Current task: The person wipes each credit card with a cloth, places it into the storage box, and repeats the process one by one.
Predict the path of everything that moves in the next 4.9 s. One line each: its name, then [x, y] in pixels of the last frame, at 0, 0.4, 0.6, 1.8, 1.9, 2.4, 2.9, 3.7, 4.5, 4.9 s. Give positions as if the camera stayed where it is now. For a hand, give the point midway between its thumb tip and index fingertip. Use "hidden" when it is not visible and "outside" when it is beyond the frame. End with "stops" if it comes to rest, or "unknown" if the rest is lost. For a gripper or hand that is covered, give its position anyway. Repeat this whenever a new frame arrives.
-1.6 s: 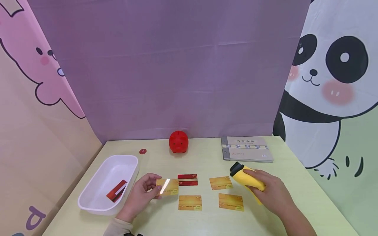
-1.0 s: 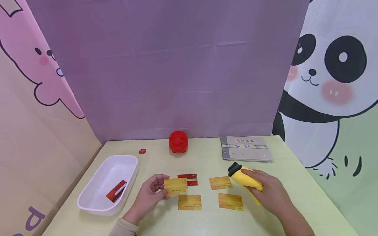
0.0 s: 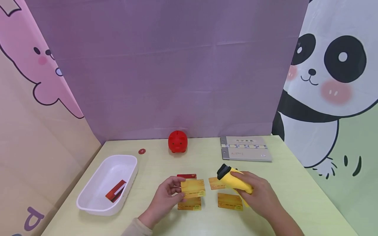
yellow credit card: [193, 188] [199, 191] [202, 192] [202, 196] [201, 196] [200, 190] [201, 197] [199, 190] stops
yellow and black wiping cloth: [234, 181] [228, 182] [224, 184] [214, 188] [214, 189] [220, 187] [214, 189] [222, 187] [229, 184] [229, 184]
left hand: [193, 185] [198, 186] [201, 187] [205, 188] [205, 187] [201, 185] [205, 188] [198, 184] [196, 184] [195, 185]
right hand: [238, 179] [233, 181] [230, 182] [221, 192] [221, 193] [229, 189] [221, 193] [231, 188] [237, 182] [236, 183]

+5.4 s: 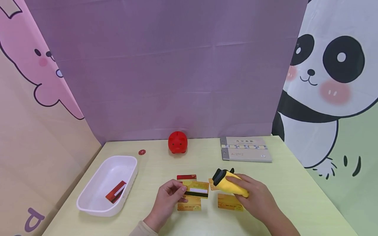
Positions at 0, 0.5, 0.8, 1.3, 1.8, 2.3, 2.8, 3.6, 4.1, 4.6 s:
yellow and black wiping cloth: [229, 184] [229, 184] [227, 183] [221, 180] [207, 187] [208, 190] [211, 187] [214, 187] [227, 181] [246, 178]
right hand: [236, 183] [235, 184] [234, 182] [227, 180] [217, 188] [218, 193] [221, 189] [222, 189] [232, 182] [249, 177]

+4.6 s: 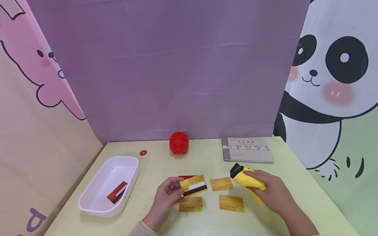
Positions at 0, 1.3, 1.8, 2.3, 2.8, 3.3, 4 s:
yellow credit card: [193, 186] [174, 172] [152, 166] [124, 166] [116, 175] [120, 179] [118, 186]
left hand: [192, 182] [175, 173] [156, 170] [129, 169] [122, 173] [125, 176] [126, 178]

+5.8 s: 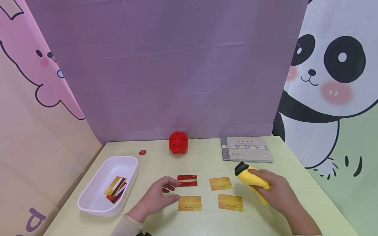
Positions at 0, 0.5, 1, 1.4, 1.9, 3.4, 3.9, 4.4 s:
yellow credit card: [190, 203] [190, 203] [190, 203] [190, 203] [190, 203] [188, 193] [194, 192] [196, 191]
yellow and black wiping cloth: [252, 178] [252, 178] [251, 179] [251, 179] [251, 179] [248, 179] [245, 179] [240, 174]
left hand: [187, 187] [191, 196] [192, 199] [191, 201] [191, 200] [188, 185] [192, 186] [193, 186]
right hand: [256, 176] [255, 175] [254, 176] [255, 176] [255, 176] [251, 178] [249, 177] [244, 173]

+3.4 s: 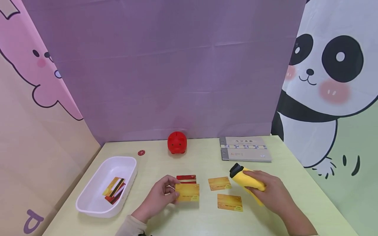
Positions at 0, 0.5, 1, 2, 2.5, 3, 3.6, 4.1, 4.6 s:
yellow credit card: [187, 193] [193, 192] [195, 191] [197, 192] [198, 193] [191, 193] [197, 193] [191, 200] [193, 192]
yellow and black wiping cloth: [247, 179] [244, 178] [239, 174] [215, 183] [212, 187] [207, 190] [212, 183] [203, 193] [212, 189]
left hand: [187, 186] [191, 186] [192, 186] [194, 187] [195, 187] [194, 185] [195, 187] [197, 189] [192, 186]
right hand: [250, 178] [247, 177] [243, 173] [221, 182] [218, 187] [217, 193] [220, 185] [212, 195] [220, 193]

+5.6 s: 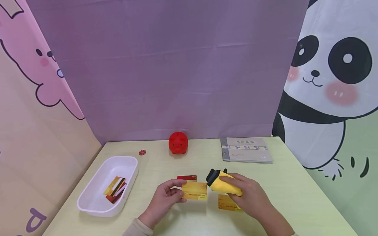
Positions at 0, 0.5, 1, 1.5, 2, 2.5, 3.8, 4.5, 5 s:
yellow and black wiping cloth: [223, 184] [223, 184] [224, 184] [224, 182] [217, 182] [206, 189] [210, 187] [206, 191] [217, 186]
right hand: [229, 183] [230, 183] [229, 183] [230, 182] [224, 183] [215, 190] [219, 189] [216, 192] [225, 187]

